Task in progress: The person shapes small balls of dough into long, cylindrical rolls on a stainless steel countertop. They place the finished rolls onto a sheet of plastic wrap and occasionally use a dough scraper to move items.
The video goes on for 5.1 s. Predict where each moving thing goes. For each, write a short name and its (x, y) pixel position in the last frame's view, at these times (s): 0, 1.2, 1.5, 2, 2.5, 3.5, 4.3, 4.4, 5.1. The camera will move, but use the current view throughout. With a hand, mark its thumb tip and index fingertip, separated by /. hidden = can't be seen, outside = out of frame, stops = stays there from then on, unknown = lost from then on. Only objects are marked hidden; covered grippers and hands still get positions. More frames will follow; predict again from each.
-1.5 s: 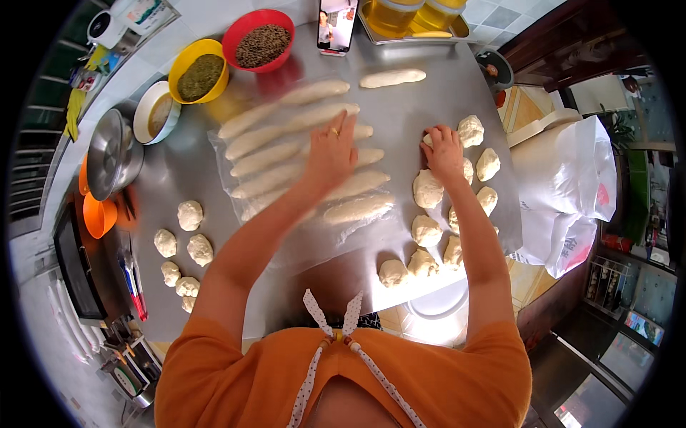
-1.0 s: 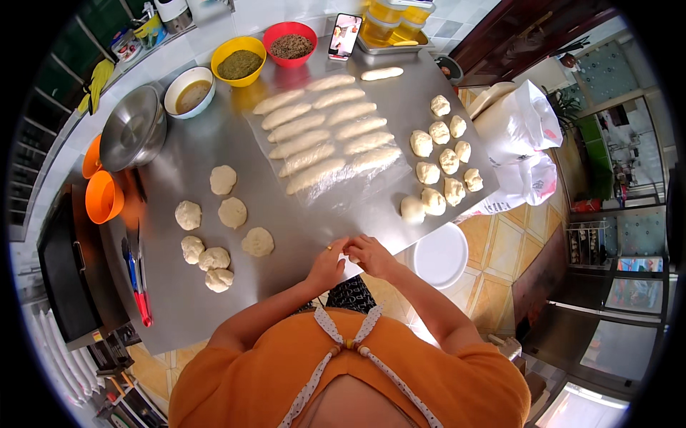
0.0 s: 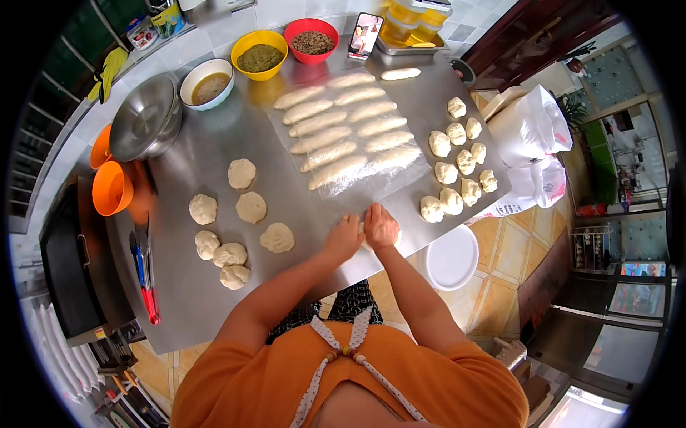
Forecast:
dough piece: (362, 229) (387, 232) (393, 233) (393, 245) (383, 239) (427, 70) (434, 69) stops
dough piece: (457, 107) (457, 107) (457, 107) (457, 107) (457, 107) hidden (380, 207) (377, 218) (378, 231)
left hand: (363, 237)/(358, 227) (402, 206)/(397, 177) (383, 239)/(381, 212) (364, 266)/(369, 242) (366, 250)/(372, 230) (350, 172)/(346, 152) (372, 225)/(372, 205) (373, 230)/(373, 211) (383, 243)/(370, 232)
right hand: (369, 209)/(373, 213) (396, 208)/(405, 190) (385, 243)/(400, 225) (396, 261)/(402, 241) (376, 246)/(379, 225) (430, 65)/(438, 76) (396, 211)/(384, 202) (388, 230)/(375, 221) (387, 209)/(385, 213)

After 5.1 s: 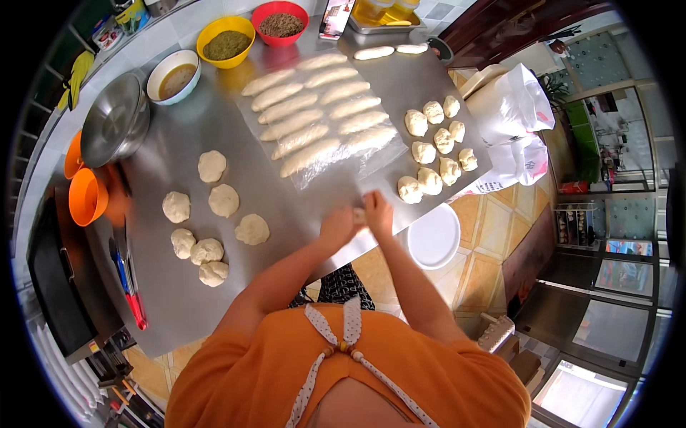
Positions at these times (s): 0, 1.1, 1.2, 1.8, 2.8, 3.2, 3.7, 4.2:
dough piece: (359, 216) (372, 227) (372, 226) (371, 222) (388, 68) stops
dough piece: (451, 106) (451, 106) (451, 106) (451, 106) (451, 106) (463, 108) (373, 221) (371, 214)
left hand: (364, 228)/(351, 217) (372, 247)/(371, 220) (378, 217)/(373, 189) (361, 230)/(366, 203) (366, 84)/(367, 67) (354, 144)/(353, 122) (358, 238)/(359, 219) (369, 213)/(358, 204)
right hand: (368, 193)/(366, 197) (354, 237)/(361, 217) (363, 218)/(369, 197) (371, 219)/(379, 199) (400, 77)/(402, 62) (459, 101)/(461, 100) (367, 225)/(372, 197) (376, 178)/(378, 179)

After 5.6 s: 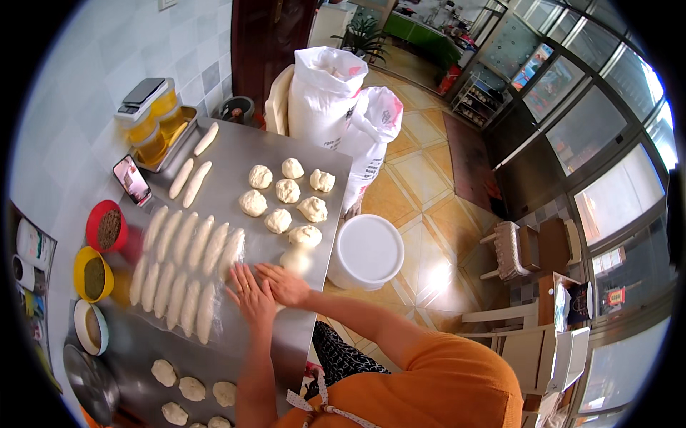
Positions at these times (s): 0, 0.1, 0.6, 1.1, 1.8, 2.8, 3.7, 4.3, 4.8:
dough piece: (274, 302) (269, 300) (268, 308) (249, 290) (211, 152) stops
dough piece: (260, 177) (260, 177) (260, 177) (260, 177) (260, 177) (254, 188) (276, 323) (266, 311) (282, 301)
left hand: (265, 279)/(243, 264) (262, 274)/(241, 258) (267, 289)/(248, 272) (251, 304)/(237, 287) (220, 315)/(204, 302) (229, 331)/(213, 316) (289, 317)/(272, 313) (282, 313)/(263, 303) (296, 311)/(286, 300)
right hand: (266, 290)/(257, 270) (262, 284)/(254, 264) (272, 296)/(263, 277) (272, 296)/(265, 282) (214, 146)/(232, 148) (252, 192)/(250, 184) (257, 291)/(259, 288) (260, 294)/(261, 291) (192, 141)/(183, 138)

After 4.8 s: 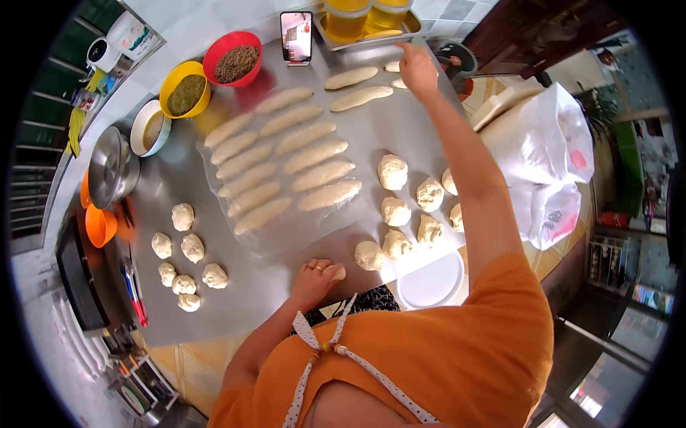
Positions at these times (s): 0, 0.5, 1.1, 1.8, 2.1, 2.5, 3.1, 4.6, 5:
dough piece: (334, 272) (335, 261) (390, 185) (382, 181) (408, 217) (402, 216) (326, 185) (283, 267) (283, 267)
large dough piece: (392, 172) (392, 172) (396, 172) (386, 161) stops
small dough ball: (450, 181) (450, 181) (450, 181) (450, 181) (450, 181) (425, 173) (420, 164) stops
yellow-handled dough scraper: (384, 35) (432, 81) (477, 136) (492, 171) (505, 207) (416, 145) (381, 190) (364, 43) (364, 43)
left hand: (336, 280)/(339, 266) (337, 267)/(330, 256) (397, 172)/(394, 155) (380, 166)/(375, 151) (428, 194)/(431, 163) (420, 189)/(408, 177) (306, 156)/(328, 152) unknown
right hand: (404, 58)/(398, 45) (387, 20)/(388, 27) (481, 135)/(488, 134) (496, 170)/(503, 171) (507, 207)/(513, 209) (429, 152)/(435, 146) (390, 187)/(397, 173) unknown

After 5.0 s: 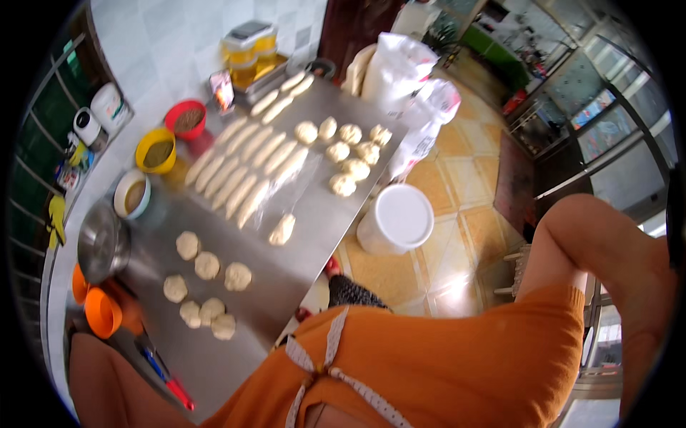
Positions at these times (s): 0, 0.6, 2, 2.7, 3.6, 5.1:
dough piece: (282, 229) (282, 229) (278, 238) (311, 245) (310, 240) (314, 241)
left hand: outside (306, 239)/(305, 209) (280, 249)/(269, 235) (308, 251)/(300, 246) (299, 245)/(300, 236) (314, 252)/(302, 234)

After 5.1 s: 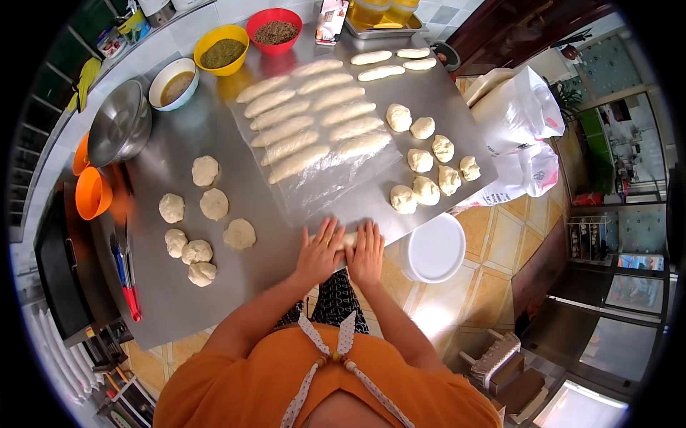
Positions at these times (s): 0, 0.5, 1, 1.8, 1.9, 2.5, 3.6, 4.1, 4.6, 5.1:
dough piece: (349, 240) (336, 241) (399, 137) (388, 89) (382, 87) (388, 85) (388, 85) hidden hidden hidden
large dough piece: (399, 118) (399, 118) (399, 118) (399, 118) (399, 118) (412, 115) (336, 246) (340, 246) (357, 242) (357, 228)
left hand: (342, 249)/(342, 224) (321, 258)/(321, 232) (281, 208)/(262, 185) (280, 207)/(262, 187) (277, 208)/(259, 189) (281, 204)/(264, 184) (343, 255)/(337, 249) (324, 256)/(329, 253) (359, 247)/(360, 222) (352, 230)/(354, 203)
right hand: (349, 244)/(362, 223) (342, 256)/(341, 228) (405, 129)/(401, 131) (401, 81)/(415, 84) (392, 82)/(403, 79) (413, 112)/(417, 103) (343, 221)/(346, 223) (340, 229)/(342, 231) (348, 238)/(361, 217) (358, 227)/(372, 207)

